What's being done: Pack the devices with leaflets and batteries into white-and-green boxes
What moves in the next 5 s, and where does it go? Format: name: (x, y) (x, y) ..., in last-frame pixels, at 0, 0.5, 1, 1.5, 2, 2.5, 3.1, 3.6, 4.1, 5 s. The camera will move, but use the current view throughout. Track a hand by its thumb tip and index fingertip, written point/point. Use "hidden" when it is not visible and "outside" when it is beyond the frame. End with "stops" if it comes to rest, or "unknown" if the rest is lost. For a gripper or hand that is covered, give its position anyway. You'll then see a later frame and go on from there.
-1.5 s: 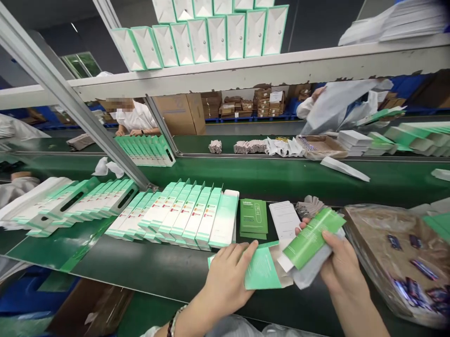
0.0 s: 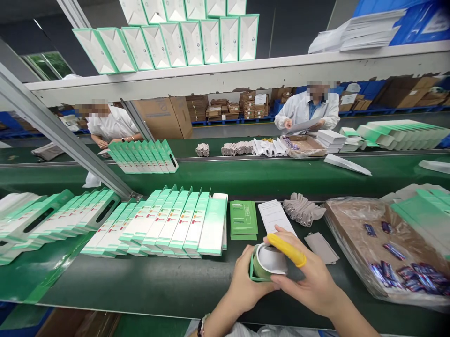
wrapped device bundled with green leaflet: (270, 259) (262, 267) (266, 275) (271, 268) hidden hidden hidden hidden hidden hidden
white-and-green box: (262, 266) (262, 264) (272, 270) (275, 262) (274, 256) (281, 264) (282, 260) (279, 257) (277, 257) (302, 198)
blue battery pack: hidden hidden hidden (311, 238) (275, 265) hidden hidden hidden hidden hidden
left hand: (283, 287)/(267, 253) (273, 275)/(264, 253) (275, 291)/(267, 262) (282, 285)/(272, 255) (258, 265)/(269, 248) (277, 309)/(271, 275) (270, 280)/(272, 274) (266, 280)/(269, 277) (268, 285)/(273, 281) unknown
right hand: (276, 273)/(271, 241) (257, 283)/(251, 268) (368, 226)/(373, 225) (317, 244)/(311, 232) (289, 264)/(283, 245) (289, 270)/(279, 260) (286, 277)/(277, 262) (289, 281)/(279, 263) (285, 291)/(276, 269) unknown

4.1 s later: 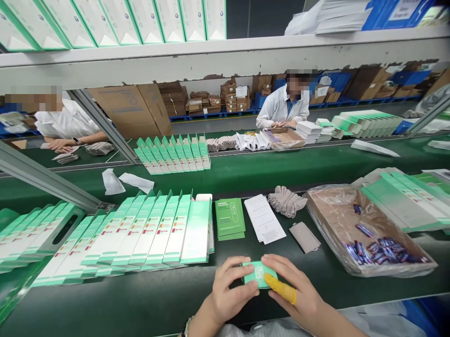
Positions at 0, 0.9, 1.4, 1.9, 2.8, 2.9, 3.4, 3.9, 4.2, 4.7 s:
white-and-green box: (259, 275) (284, 204) (298, 164) stops
green leaflet: (230, 216) (230, 216) (228, 217) (237, 281) (249, 281) (238, 278) (242, 287) (272, 274) (272, 273) (250, 278)
white leaflet: (264, 218) (264, 218) (264, 218) (264, 218) (249, 256) (249, 269) (257, 285) (256, 277) (256, 277) (264, 289)
grey fabric pouch: (304, 237) (304, 237) (304, 237) (304, 237) (304, 237) (304, 237) (304, 237) (304, 237) (302, 237) (260, 267)

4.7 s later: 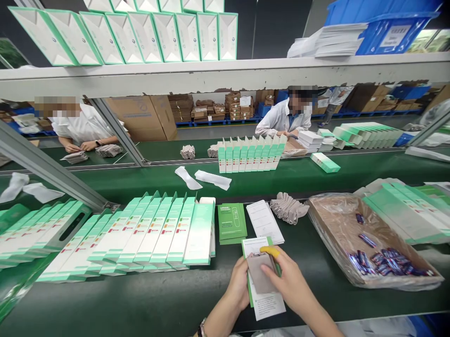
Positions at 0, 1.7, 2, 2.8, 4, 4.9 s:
green leaflet: (252, 284) hidden (272, 272) (261, 301) (265, 280) (264, 258)
white leaflet: (266, 295) hidden (257, 270) hidden hidden hidden
grey fabric pouch: (262, 272) hidden (250, 282) (277, 311) hidden hidden
device in white sleeve: (212, 179) (247, 176) (264, 239) (275, 272) (253, 281) (273, 259)
right hand: (268, 263)/(264, 250) (244, 151)/(243, 160) (255, 203)/(255, 203) (275, 244)/(264, 245) (254, 262)/(250, 244) (261, 255)/(257, 239)

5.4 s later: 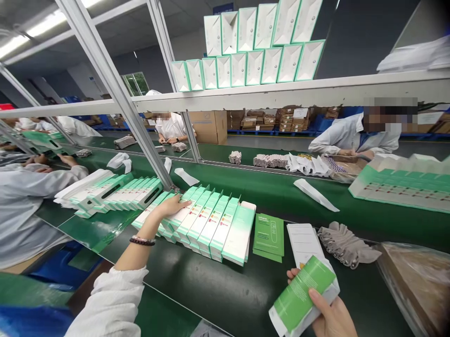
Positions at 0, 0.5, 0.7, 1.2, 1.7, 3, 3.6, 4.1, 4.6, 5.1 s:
green leaflet: (302, 294) (307, 294) (331, 301) (339, 269) (320, 272) hidden hidden hidden hidden hidden
device in white sleeve: (326, 300) (331, 298) (362, 296) (356, 288) (340, 279) (302, 287) (301, 294) (295, 297) hidden hidden
white-and-green box: (177, 206) (183, 204) (187, 202) (278, 295) (282, 284) (301, 285) (306, 292) (303, 292) (310, 289) (312, 304)
blue battery pack: hidden hidden hidden hidden hidden hidden outside (303, 289) (304, 293) hidden
right hand: (309, 278)/(306, 266) (316, 280)/(310, 267) (344, 284)/(324, 270) (348, 259)/(335, 250) (315, 277)/(313, 267) (320, 307)/(307, 288) outside (326, 320)/(313, 302) (315, 295)/(310, 274) (321, 326)/(314, 296)

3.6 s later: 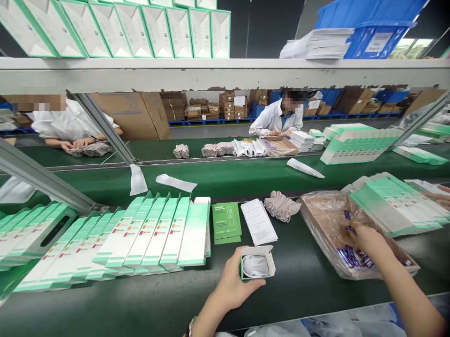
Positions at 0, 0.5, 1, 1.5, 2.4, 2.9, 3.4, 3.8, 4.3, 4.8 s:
white-and-green box: (257, 265) (253, 269) (254, 268) (257, 282) (257, 274) (271, 217) (263, 179) (260, 164) stops
blue battery pack: (351, 230) (253, 265) (255, 267) hidden hidden hidden hidden hidden hidden hidden
left hand: (261, 283)/(254, 253) (266, 286)/(256, 253) (250, 271)/(253, 254) (259, 310)/(253, 283) (255, 290)/(260, 280) (242, 287)/(239, 266) (251, 264)/(259, 262) (247, 265)/(257, 260) (230, 233)/(226, 214) (224, 225)/(221, 205)
right hand: (347, 225)/(349, 231) (272, 281)/(260, 275) (264, 264)/(258, 247) (270, 288)/(262, 266) (270, 286)/(261, 272) (287, 219)/(293, 204) unknown

